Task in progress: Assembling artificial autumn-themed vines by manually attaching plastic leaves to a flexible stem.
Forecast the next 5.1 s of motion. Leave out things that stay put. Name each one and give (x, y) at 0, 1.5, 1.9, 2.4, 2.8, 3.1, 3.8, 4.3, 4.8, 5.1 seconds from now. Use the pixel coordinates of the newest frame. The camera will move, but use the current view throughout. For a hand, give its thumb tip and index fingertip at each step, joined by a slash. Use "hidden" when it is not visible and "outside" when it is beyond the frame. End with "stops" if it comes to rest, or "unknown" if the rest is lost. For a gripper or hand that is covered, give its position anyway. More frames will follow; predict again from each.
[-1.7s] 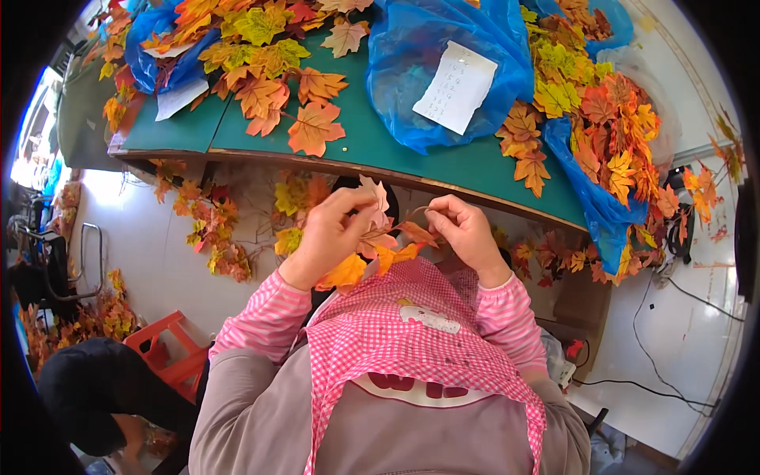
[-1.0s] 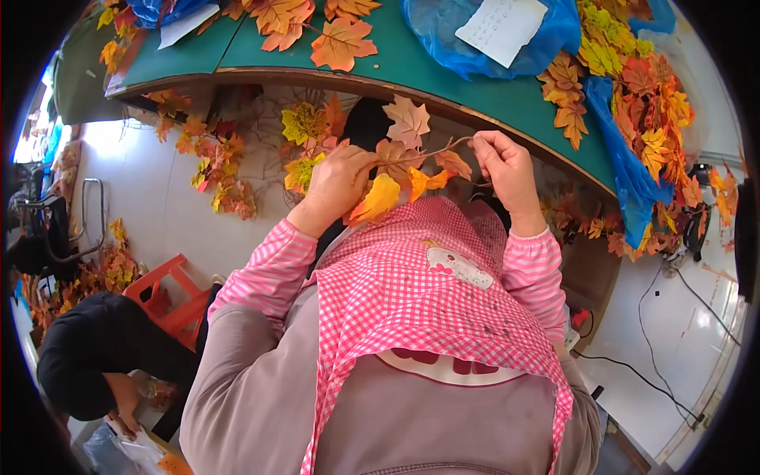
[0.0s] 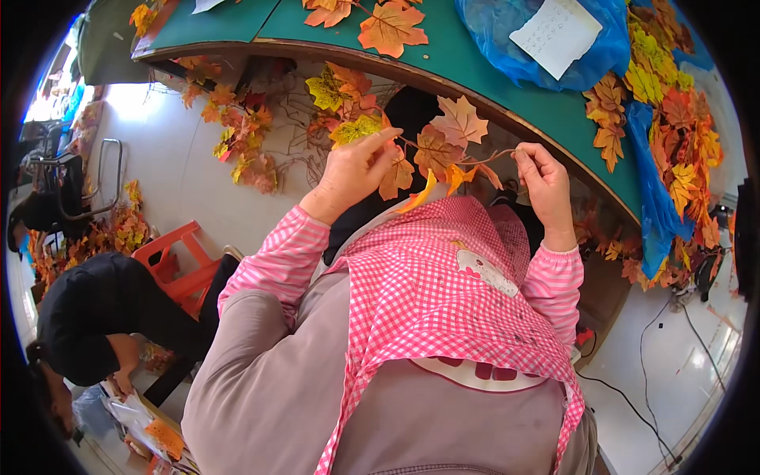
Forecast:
artificial autumn leaf vine: (422, 152) (424, 156) (440, 156) (454, 162) (450, 165) (458, 161) (428, 176) (457, 188) (460, 191) (457, 204)
orange-pink maple leaf: hidden hidden hidden hidden hidden hidden (663, 160) (663, 160) (663, 160) (676, 174)
left hand: (391, 153)/(398, 132) (419, 164)/(412, 154) (441, 161)/(442, 144) (447, 163)/(448, 155) (437, 164)/(438, 156) (446, 161)/(448, 148) (477, 169)/(475, 170) (490, 148)/(488, 156) (485, 164)/(484, 173) (487, 180)/(484, 187)
right hand: (519, 152)/(513, 155) (503, 151)/(499, 153) (496, 155)/(494, 156) (500, 157)/(499, 152) (494, 161)/(491, 157) (505, 149)/(501, 146) (507, 178)/(507, 169) (548, 161)/(554, 152) (660, 176)/(660, 175) (682, 159)/(681, 159)

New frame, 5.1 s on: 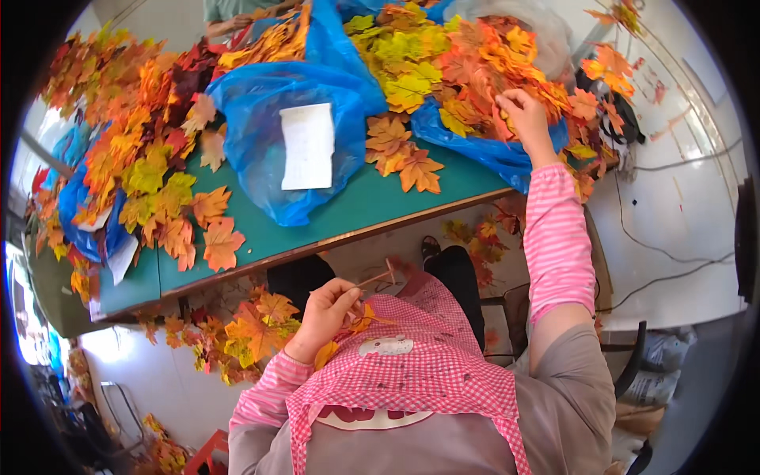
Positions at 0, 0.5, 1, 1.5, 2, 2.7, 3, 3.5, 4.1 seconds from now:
artificial autumn leaf vine: (347, 321) (292, 328) (291, 326) (291, 330) (289, 328) (278, 320) (272, 325) (317, 333) (333, 318)
orange-pink maple leaf: (500, 121) (374, 313) (377, 283) (375, 287) (372, 291) (371, 300) (373, 299) (338, 301) (358, 292)
left hand: (355, 289)/(358, 293) (361, 279)/(362, 278) (344, 260)/(348, 263) (350, 264)/(351, 266) (352, 265)/(354, 268) (344, 281)/(347, 270) (360, 271)/(359, 263) (326, 273)/(328, 268) (353, 271)/(353, 268)
right hand: (500, 99)/(502, 98) (367, 285)/(368, 278) (373, 260)/(370, 252) (368, 262)/(365, 256) (365, 266)/(363, 260) (383, 243)/(374, 245) (374, 259)/(369, 254) (340, 258)/(344, 262) (405, 222)/(402, 222)

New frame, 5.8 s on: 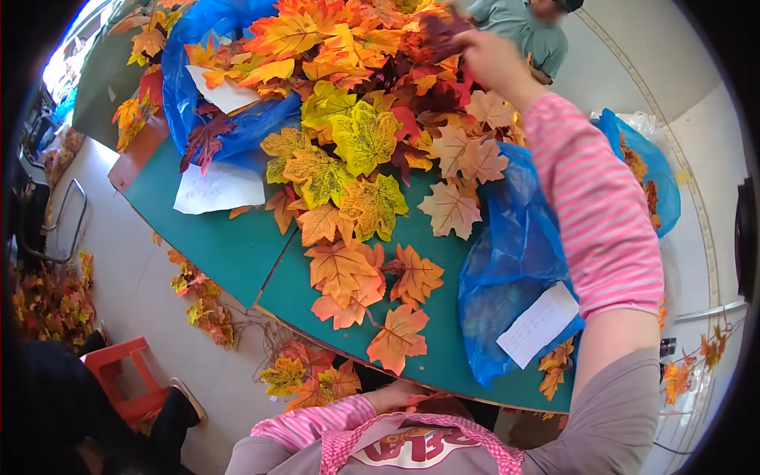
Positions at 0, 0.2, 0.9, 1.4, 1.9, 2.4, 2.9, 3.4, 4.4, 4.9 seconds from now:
artificial autumn leaf vine: (327, 382) (324, 381) (325, 380) (401, 406) (394, 417) (417, 433) (406, 432) (403, 433) (403, 429) (398, 429)
orange-pink maple leaf: hidden hidden hidden (424, 397) (424, 414) (443, 428) (426, 427) (422, 433) stops
bunch of burgundy and red leaves: (442, 36) (392, 59) (571, 91) (628, 285) (612, 301) stops
red maple leaf: hidden hidden hidden hidden (622, 319) (595, 322) (593, 320) (601, 319) (607, 330) (611, 319)
left hand: (434, 395)/(434, 395) (430, 394)/(431, 394) (432, 398)/(438, 393) (433, 397)/(437, 392) (437, 403)/(432, 401) (453, 413)/(449, 407) (432, 410)/(430, 405) (430, 417)/(426, 412) stops
right hand: (454, 50)/(449, 41) (370, 95)/(398, 67) (582, 51)/(564, 47) (617, 302)/(624, 291) (647, 312)/(647, 304) (587, 345)/(587, 340) (592, 347)/(593, 341) (598, 348)/(600, 342) (611, 337)/(609, 331) (637, 305)/(636, 298)

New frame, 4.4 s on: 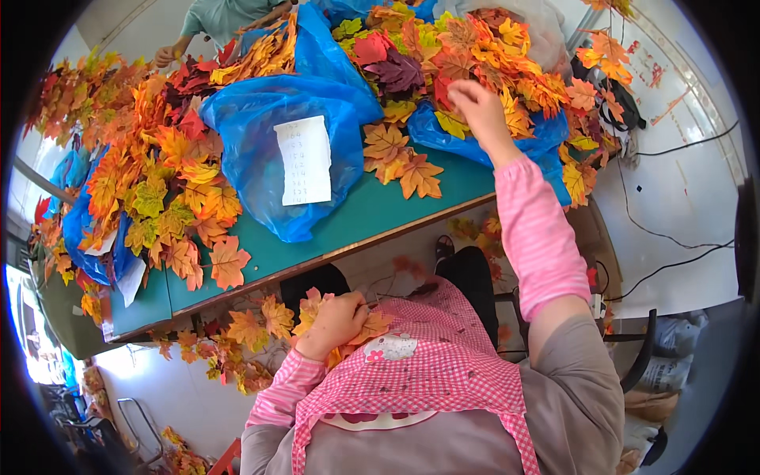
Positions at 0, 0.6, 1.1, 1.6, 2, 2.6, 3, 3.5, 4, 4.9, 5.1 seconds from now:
artificial autumn leaf vine: (350, 330) (345, 333) (327, 321) (306, 298) stops
orange-pink maple leaf: (374, 324) (370, 325) (382, 316) (369, 279) (371, 286) (376, 287) (377, 286) (377, 288) (377, 288) (377, 294) (376, 294)
red maple leaf: (445, 93) (448, 82) (460, 184) (384, 256) hidden hidden hidden hidden hidden hidden hidden
left hand: (364, 308)/(362, 305) (359, 308)/(355, 306) (369, 300)/(370, 293) (347, 259)/(348, 252) (352, 264)/(352, 258) stops
right hand: (451, 93)/(449, 91) (450, 46)/(448, 44) (447, 139)/(445, 139) (373, 242)/(372, 241) (370, 247)/(370, 245) (370, 248)/(369, 246) (373, 246)/(373, 245) (373, 249)/(373, 247) (374, 248)/(373, 247) (368, 256)/(367, 254) (366, 256)/(364, 252)

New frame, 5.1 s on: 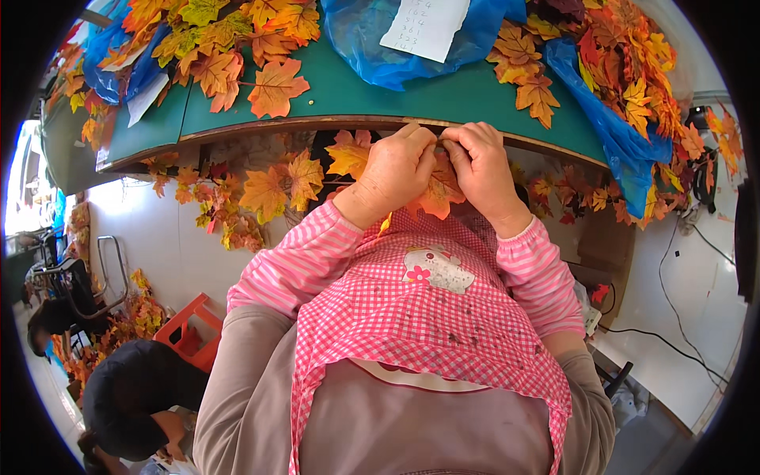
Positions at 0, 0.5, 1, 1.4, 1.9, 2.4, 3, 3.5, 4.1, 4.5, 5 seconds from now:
artificial autumn leaf vine: (355, 162) (352, 165) (371, 203) (377, 185) (337, 174) (345, 177) (347, 179) (338, 177) (347, 175) (349, 178) (355, 175)
orange-pink maple leaf: (437, 190) (431, 199) (424, 212) (412, 157) (390, 151) (385, 151) (408, 225) (403, 204) (393, 220) (383, 229) hidden
red maple leaf: hidden hidden (462, 234) (458, 186) (427, 177) (402, 188) (417, 210) (428, 228) (417, 227) (407, 239) (418, 221)
left hand: (428, 149)/(431, 143) (426, 158)/(427, 158) (400, 167)/(402, 153) (350, 196)/(349, 180) (293, 183)/(296, 175) (301, 174)/(305, 158) (404, 195)/(403, 189) (393, 170)/(396, 159) (415, 170)/(418, 160) (422, 171)/(415, 173) (414, 179)/(416, 172)
right hand: (447, 143)/(447, 139) (446, 163)/(446, 158) (445, 187)/(444, 186) (473, 168)/(475, 163) (448, 165)/(453, 161) (422, 175)/(424, 168) (418, 191)/(427, 183) (447, 170)/(441, 162) (454, 170)/(454, 163) (445, 180)/(447, 172) (494, 157)/(491, 149)

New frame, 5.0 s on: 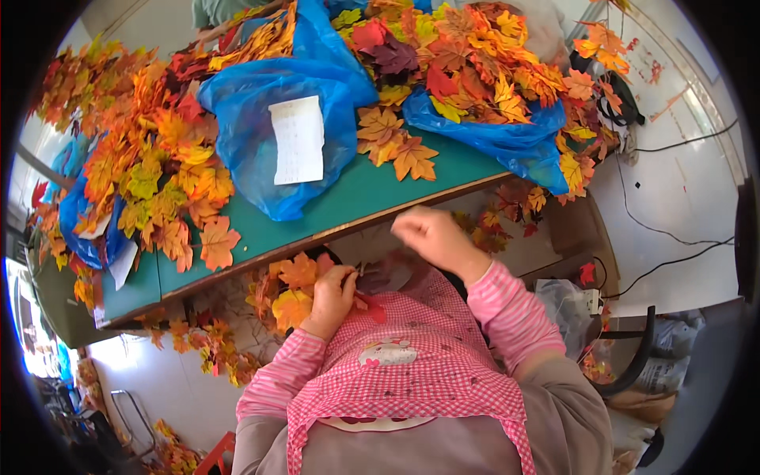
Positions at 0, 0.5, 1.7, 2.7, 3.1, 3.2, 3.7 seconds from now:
artificial autumn leaf vine: (306, 291) (308, 289) (308, 290) (291, 289) (295, 293) (292, 293) (287, 295)
bunch of burgundy and red leaves: (387, 50) (402, 50) (400, 64) stops
yellow-green maple leaf: (448, 109) (448, 109) (448, 107) (359, 271) (364, 272) (372, 277) (365, 280)
left hand: (354, 276)/(354, 270) (357, 279)/(357, 274) (360, 276)/(359, 271) (349, 261)/(347, 254) (350, 270)/(349, 262) stops
right hand: (402, 230)/(398, 224) (435, 47)/(435, 40) (438, 81)/(438, 81) (354, 248)/(355, 244) (361, 243)/(359, 240) (364, 246)/(361, 242) (361, 251)/(356, 247)

